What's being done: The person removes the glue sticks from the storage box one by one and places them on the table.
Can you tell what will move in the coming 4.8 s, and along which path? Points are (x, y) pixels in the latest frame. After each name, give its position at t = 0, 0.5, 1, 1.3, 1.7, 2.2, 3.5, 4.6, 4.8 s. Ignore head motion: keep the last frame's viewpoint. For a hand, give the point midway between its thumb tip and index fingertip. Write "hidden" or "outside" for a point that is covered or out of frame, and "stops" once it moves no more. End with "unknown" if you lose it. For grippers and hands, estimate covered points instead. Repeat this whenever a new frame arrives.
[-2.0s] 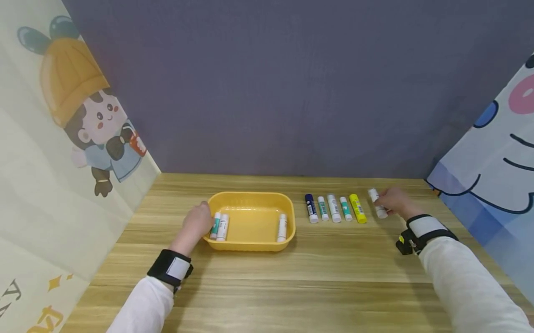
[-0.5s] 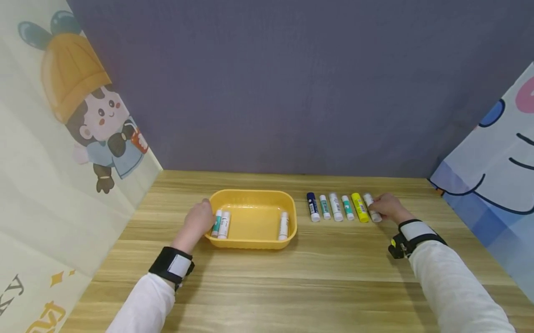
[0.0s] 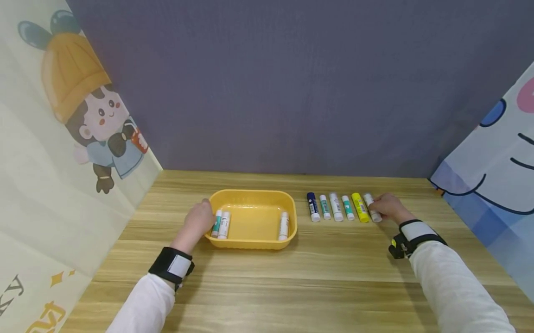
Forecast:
right hand: (376, 208) (376, 208) (377, 207) (377, 207) (377, 207) (376, 207) (377, 206) (378, 159) (357, 145)

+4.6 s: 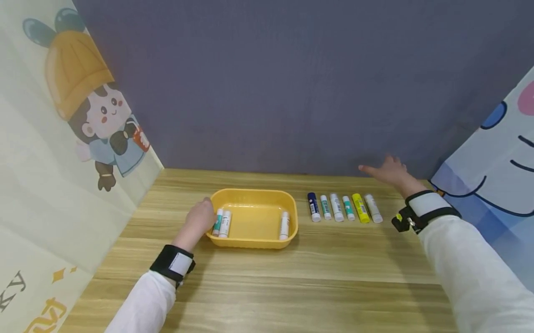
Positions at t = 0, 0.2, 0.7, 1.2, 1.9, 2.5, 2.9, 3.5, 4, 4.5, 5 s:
white glue stick: (225, 224) (225, 224) (225, 224) (225, 224) (224, 221) (225, 221) (232, 220) (265, 181) (344, 152) (397, 170) (392, 197)
right hand: (379, 160) (358, 146) (268, 163) (225, 213) (221, 231) (221, 223) (227, 224) (261, 180) (343, 149) (399, 169) (396, 198)

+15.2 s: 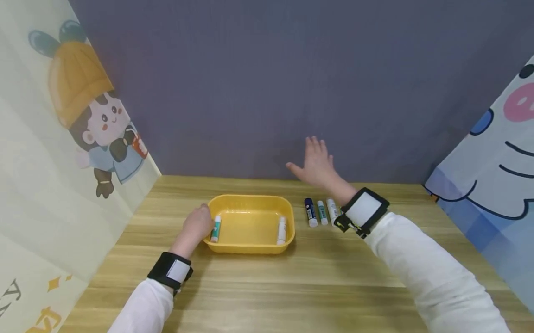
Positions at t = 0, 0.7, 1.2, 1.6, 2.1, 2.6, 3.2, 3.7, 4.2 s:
green and white glue stick: (215, 228) (215, 228) (218, 228) (220, 227) (222, 227) (269, 203) (318, 237) (320, 245) (319, 245)
right hand: (301, 151) (230, 230) (216, 239) (213, 235) (227, 234) (269, 206) (321, 241) (325, 249) (323, 249)

